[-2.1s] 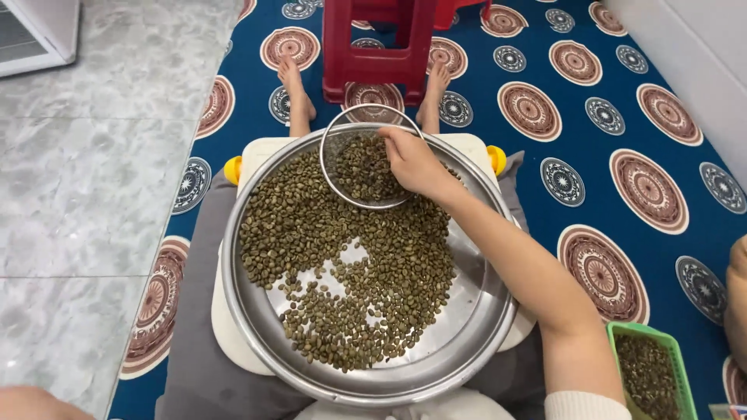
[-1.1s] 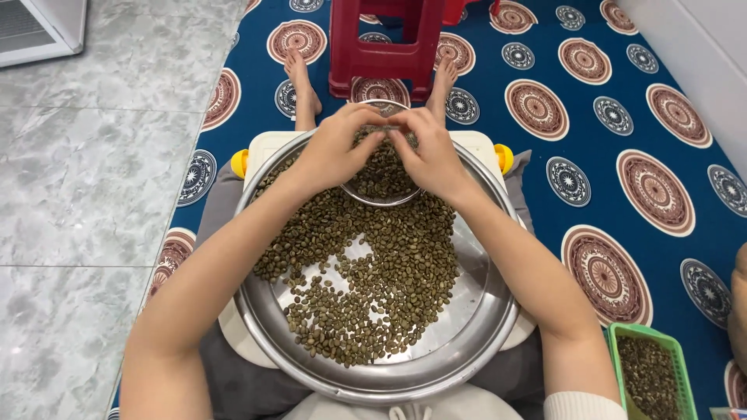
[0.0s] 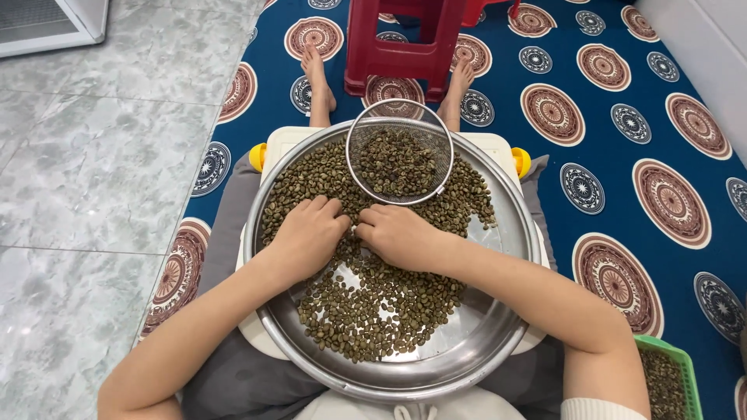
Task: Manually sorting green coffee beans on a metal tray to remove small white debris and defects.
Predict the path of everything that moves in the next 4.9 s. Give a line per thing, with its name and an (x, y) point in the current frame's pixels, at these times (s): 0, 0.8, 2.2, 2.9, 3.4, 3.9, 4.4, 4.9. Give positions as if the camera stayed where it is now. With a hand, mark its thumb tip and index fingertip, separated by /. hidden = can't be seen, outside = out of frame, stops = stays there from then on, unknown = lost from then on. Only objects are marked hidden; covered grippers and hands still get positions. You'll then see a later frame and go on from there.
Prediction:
left hand: (335, 227)/(338, 224) (333, 208)/(336, 215) (332, 212)/(337, 208) (330, 230)/(341, 229) (335, 235)/(341, 232) (317, 208)/(331, 217) (328, 232)/(333, 232) (329, 229)/(329, 223)
right hand: (365, 235)/(368, 229) (372, 223)/(369, 222) (362, 234)/(360, 231) (365, 234)/(355, 233) (359, 242)/(362, 236) (368, 225)/(354, 230) (360, 232)/(352, 228) (351, 231)/(345, 225)

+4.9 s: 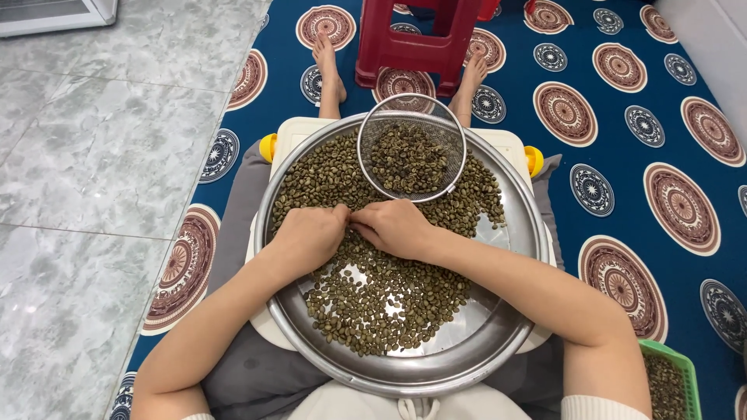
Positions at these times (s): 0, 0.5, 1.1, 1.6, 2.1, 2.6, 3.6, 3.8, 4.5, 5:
left hand: (338, 221)/(338, 215) (325, 197)/(336, 201) (333, 212)/(338, 210) (335, 221)/(339, 219) (338, 222)/(341, 221) (345, 237)/(348, 239) (320, 199)/(317, 213) (322, 193)/(324, 210) (330, 207)/(332, 222) (297, 223)/(302, 220)
right hand: (360, 224)/(354, 218) (354, 232)/(353, 229) (381, 216)/(372, 215) (372, 234)/(360, 230) (368, 227)/(356, 220) (379, 208)/(372, 213) (360, 241)/(356, 238) (364, 236)/(364, 230) (363, 242)/(355, 242) (375, 214)/(369, 215)

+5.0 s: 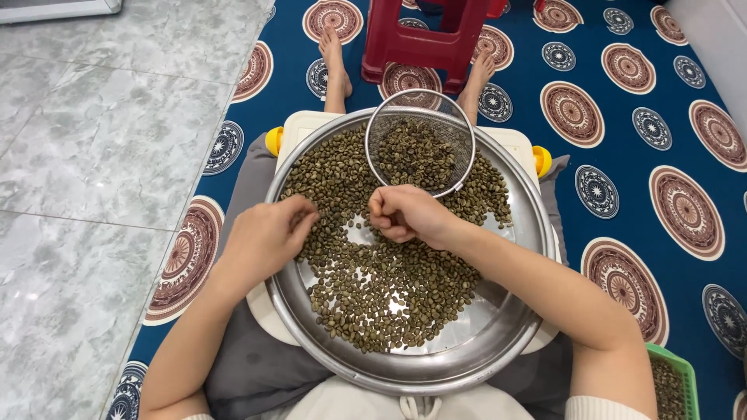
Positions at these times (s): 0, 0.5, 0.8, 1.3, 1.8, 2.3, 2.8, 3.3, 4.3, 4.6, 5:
left hand: (303, 218)/(308, 215) (314, 235)/(316, 231) (316, 232)/(319, 228) (341, 230)/(346, 230) (345, 234)/(344, 231) (321, 209)/(330, 212) (318, 209)/(335, 215) (318, 207)/(337, 209) (342, 204)/(343, 190) (336, 199)/(336, 194) (352, 197)/(355, 196)
right hand: (382, 210)/(376, 212) (358, 229)/(348, 223) (358, 223)/(355, 219) (374, 198)/(367, 207) (365, 226)/(354, 220) (364, 230)/(350, 220) (362, 223)/(356, 218) (362, 237)/(354, 234) (384, 196)/(374, 196) (394, 216)/(389, 214) (380, 212)/(369, 210)

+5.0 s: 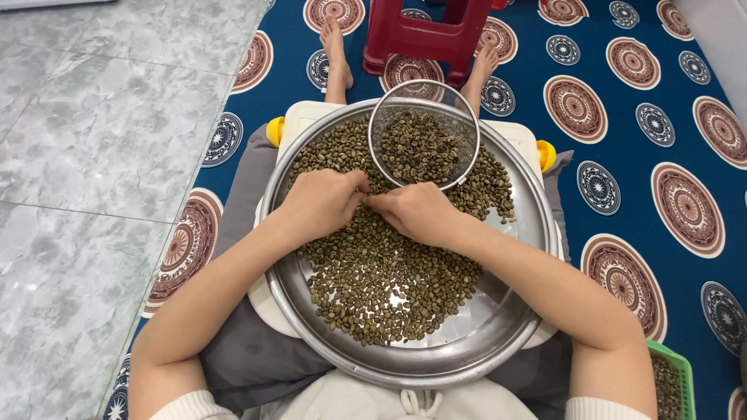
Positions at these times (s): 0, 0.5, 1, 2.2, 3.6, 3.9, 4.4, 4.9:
left hand: (356, 192)/(359, 190) (337, 191)/(343, 190) (365, 215)/(370, 213) (347, 195)/(352, 210) (364, 229)/(368, 227) (366, 212)/(362, 212) (366, 206)/(366, 223) (358, 212)/(361, 214)
right hand: (383, 208)/(372, 205) (389, 209)/(388, 208) (397, 215)/(395, 213) (391, 220)/(391, 215) (397, 209)/(388, 218) (391, 226)/(386, 226) (399, 197)/(395, 204) (383, 226)/(374, 222)

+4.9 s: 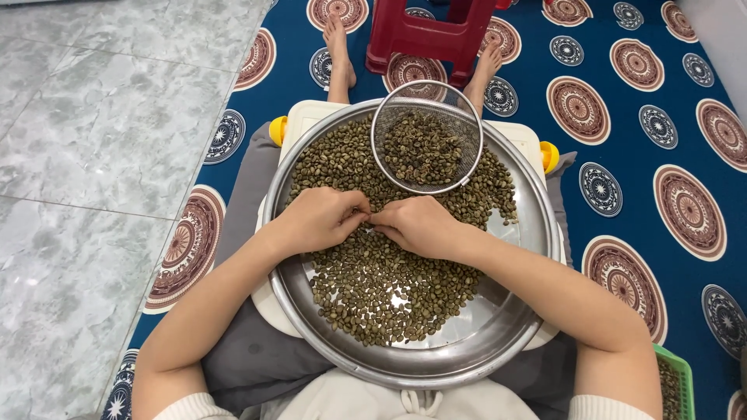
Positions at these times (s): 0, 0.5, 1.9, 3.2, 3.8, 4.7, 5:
left hand: (358, 212)/(361, 213) (344, 230)/(349, 228) (346, 235)/(351, 232) (325, 202)/(327, 199) (345, 228)/(352, 226) (349, 227)/(349, 224) (323, 206)/(326, 207)
right hand: (383, 226)/(375, 221) (380, 212)/(375, 210) (382, 224)/(375, 220) (377, 227)/(367, 229) (379, 229)/(374, 226) (390, 200)/(378, 207) (365, 218)/(360, 229)

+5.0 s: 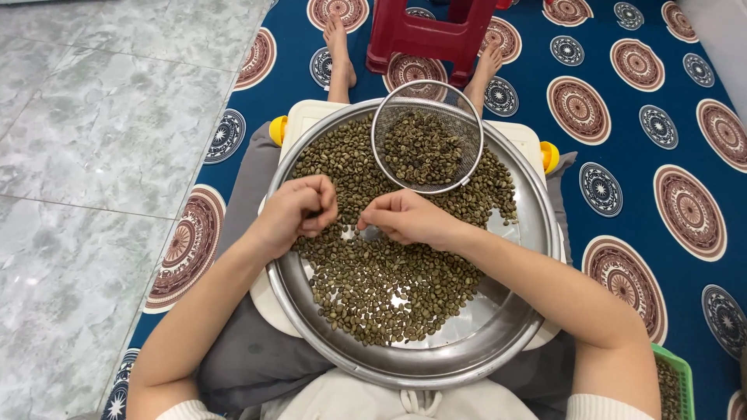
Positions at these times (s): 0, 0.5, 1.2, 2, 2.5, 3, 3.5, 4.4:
left hand: (323, 206)/(326, 206) (342, 221)/(351, 221) (340, 215)/(350, 212) (323, 218)/(332, 214) (322, 231)/(327, 231) (334, 233)/(337, 232) (335, 226)/(336, 222) (336, 225)/(337, 223)
right hand: (365, 218)/(360, 228) (383, 217)/(376, 213) (386, 219)/(380, 223) (364, 222)/(356, 215) (367, 212)/(349, 216) (376, 226)/(362, 220) (376, 227)/(366, 223) (365, 229)/(358, 225)

